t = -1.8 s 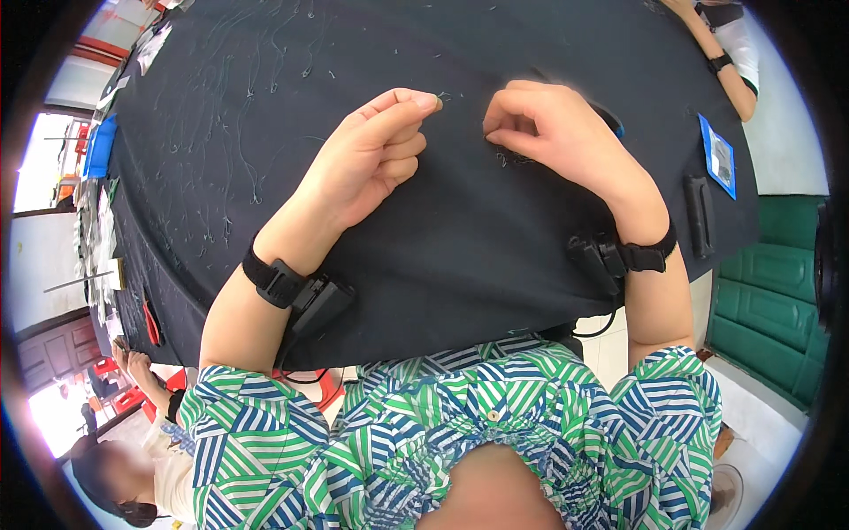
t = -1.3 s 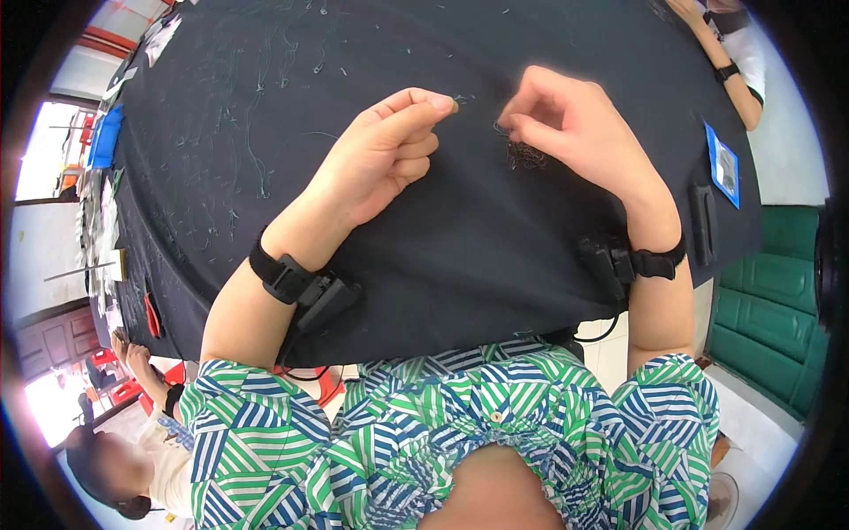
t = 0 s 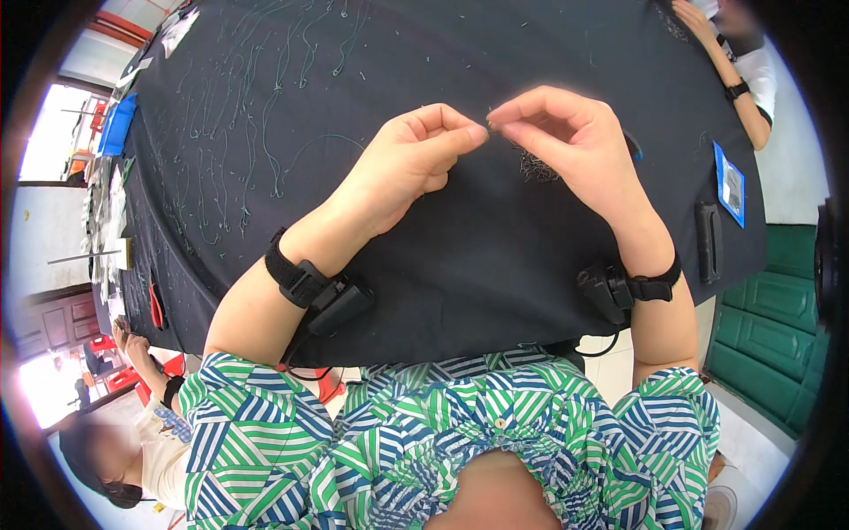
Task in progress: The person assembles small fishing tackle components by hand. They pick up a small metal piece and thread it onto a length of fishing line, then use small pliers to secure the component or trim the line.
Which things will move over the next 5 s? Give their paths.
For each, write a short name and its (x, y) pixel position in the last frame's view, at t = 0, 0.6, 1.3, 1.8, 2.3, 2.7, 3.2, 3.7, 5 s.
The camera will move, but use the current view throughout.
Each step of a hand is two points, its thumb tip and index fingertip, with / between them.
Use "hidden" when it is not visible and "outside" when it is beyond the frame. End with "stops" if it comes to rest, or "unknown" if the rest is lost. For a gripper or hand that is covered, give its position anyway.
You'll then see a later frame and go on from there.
green fishing line: (487, 131) (488, 133) (488, 135) (484, 134) (496, 134) (491, 136) (492, 133) (490, 136) (507, 136)
small metal fishing hook: (491, 125) (489, 129) (491, 132) (491, 134) (495, 140) (492, 140) (492, 130) (491, 135) (508, 134)
left hand: (479, 128)/(477, 137) (480, 134)/(480, 141) (481, 132)/(475, 143) (474, 130)/(473, 138) (487, 131)/(487, 141) (480, 132)/(485, 142) (479, 128)/(485, 140) (480, 130)/(486, 144) (497, 138)/(498, 145)
right hand: (512, 127)/(498, 118) (510, 129)/(497, 108) (507, 136)/(513, 130) (514, 135)/(522, 127) (515, 151)/(513, 138) (515, 145)/(517, 139) (509, 135)/(512, 127) (505, 143)/(513, 136) (527, 143)/(524, 128)

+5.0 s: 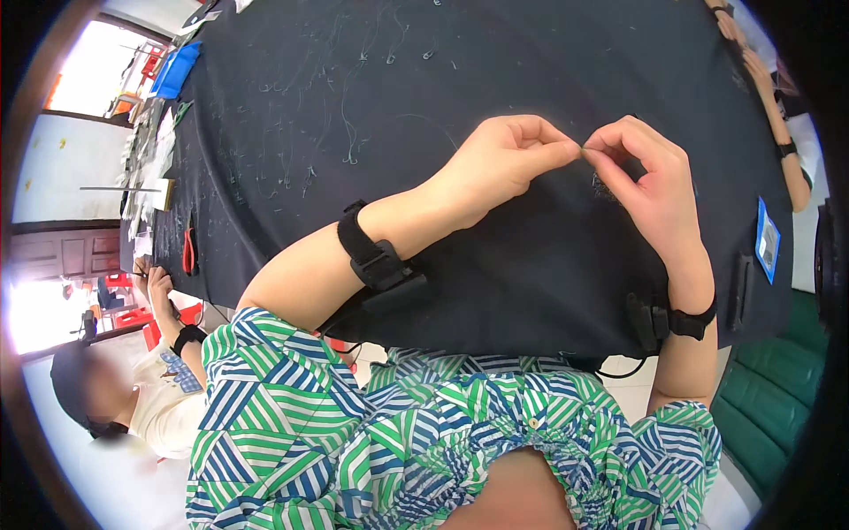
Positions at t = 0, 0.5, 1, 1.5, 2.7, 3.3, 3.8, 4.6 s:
green fishing line: (581, 150) (570, 147) (569, 148) (575, 148) (573, 149) (572, 135) (557, 127) (588, 125)
small metal fishing hook: (582, 148) (580, 147) (574, 148) (577, 147) (574, 148) (570, 135) (550, 75) (533, 106)
left hand: (573, 150)/(570, 156) (563, 130)/(573, 140) (563, 130)/(573, 139) (566, 146)/(569, 149) (565, 146)/(558, 150) (565, 135)/(562, 141) (543, 78)/(536, 96) (527, 101)/(523, 110)
right hand: (598, 160)/(598, 145) (594, 155)/(599, 147) (596, 157)/(596, 147) (591, 153)/(598, 149) (589, 158)/(597, 152) (593, 146)/(592, 132) (566, 165)/(556, 183) (707, 94)/(699, 100)

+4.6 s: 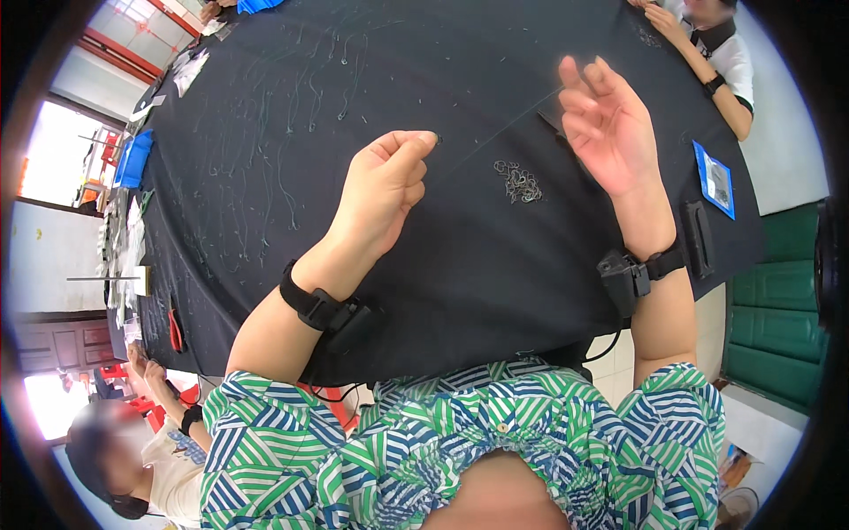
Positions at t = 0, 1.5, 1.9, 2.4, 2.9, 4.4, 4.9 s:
green fishing line: (488, 139) (479, 166) stops
small metal fishing hook: (435, 138) (478, 169) stops
left hand: (428, 135)/(428, 144) (472, 170)/(474, 172) stops
right hand: (600, 65)/(592, 74) (498, 158)/(487, 133) (498, 163)/(487, 140) (498, 163)/(490, 144) (494, 172)/(490, 157) (499, 167)/(502, 164) (501, 165)/(507, 162)

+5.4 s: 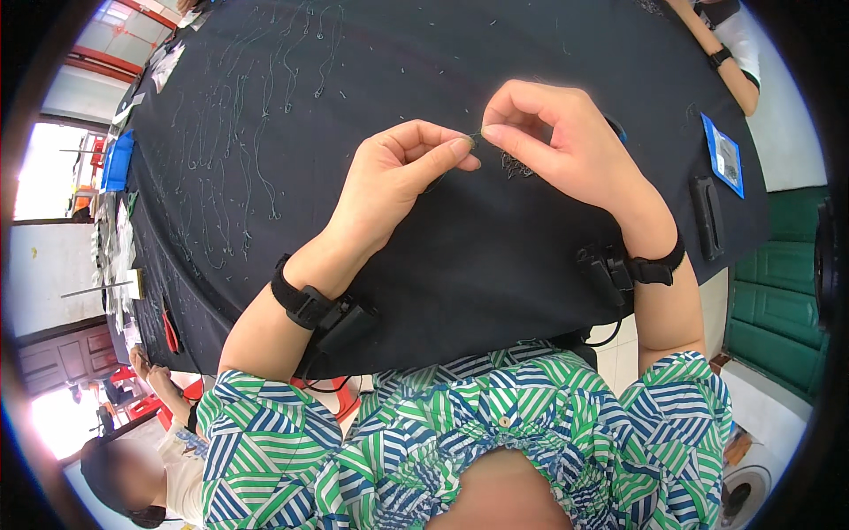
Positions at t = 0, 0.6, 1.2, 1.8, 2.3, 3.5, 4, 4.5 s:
green fishing line: (475, 139) (476, 142) (477, 147) (467, 153) (464, 145) (457, 135) (460, 139) (432, 134)
small metal fishing hook: (472, 142) (474, 143) (474, 146) (466, 152) (462, 145) (448, 135) (449, 137) (425, 117)
left hand: (461, 144)/(464, 149) (462, 143)/(465, 143) (464, 146)/(465, 147) (461, 149)/(459, 159) (455, 142)/(455, 151) (441, 133)/(438, 144) (442, 135)/(436, 144) (420, 116)/(416, 123)
right hand: (495, 134)/(500, 129) (497, 141)/(502, 136) (499, 146)/(503, 142) (477, 164)/(468, 141) (483, 150)/(486, 143) (483, 141)/(482, 134) (481, 134)/(479, 135) (445, 147)/(450, 157)

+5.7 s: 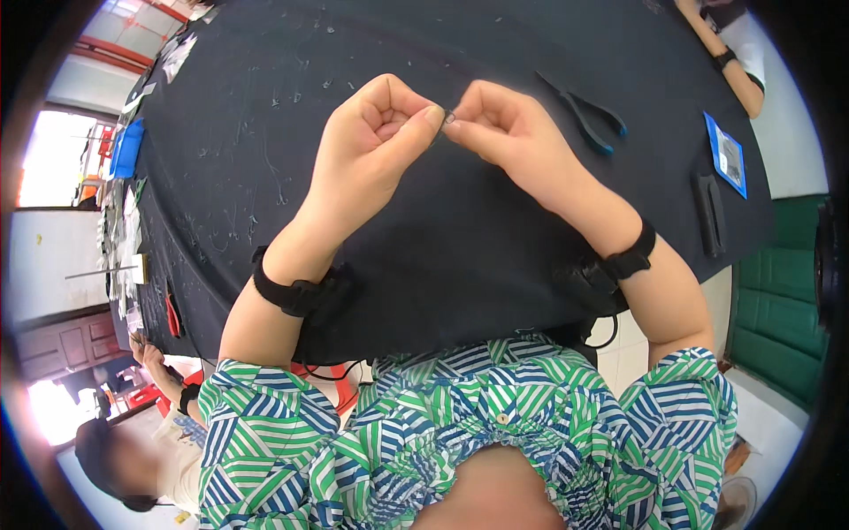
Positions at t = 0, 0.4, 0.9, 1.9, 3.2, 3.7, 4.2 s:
small metal fishing hook: (444, 114) (431, 100) (457, 125) (458, 121) (443, 107) (462, 125) (443, 103)
left hand: (438, 117)/(428, 125) (426, 102)/(417, 112) (448, 131)/(432, 137) (445, 129)/(433, 129) (428, 112)/(423, 114) (446, 131)/(439, 125) (427, 109)/(426, 108)
right hand: (448, 127)/(458, 134) (454, 136)/(459, 129) (469, 110)/(467, 101) (468, 109)/(473, 99) (459, 151)/(463, 146) (466, 103)/(468, 104) (457, 149)/(460, 143)

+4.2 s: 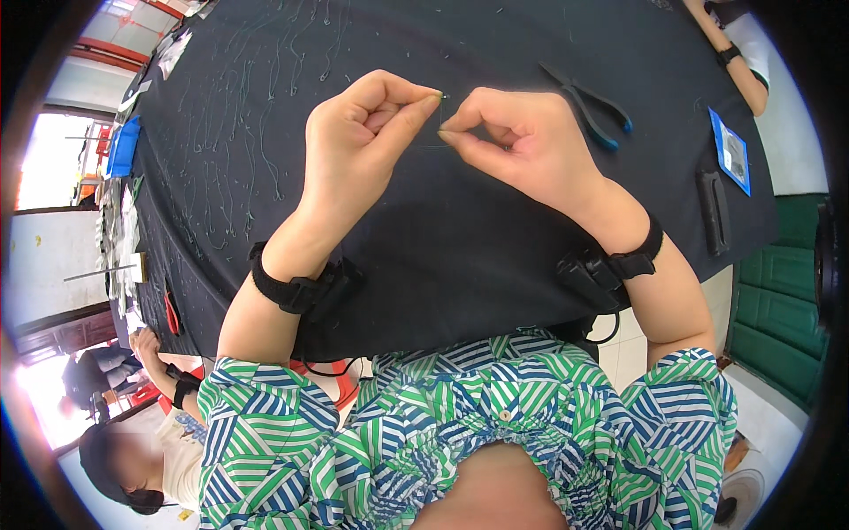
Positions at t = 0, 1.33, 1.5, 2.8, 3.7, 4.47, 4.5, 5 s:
right hand: (459, 142)/(461, 136) (474, 96)/(469, 75) (467, 116)/(464, 94) (467, 115)/(475, 113) (461, 146)/(468, 138) (467, 115)/(475, 112) (467, 115)/(475, 111) (465, 129)/(469, 127)

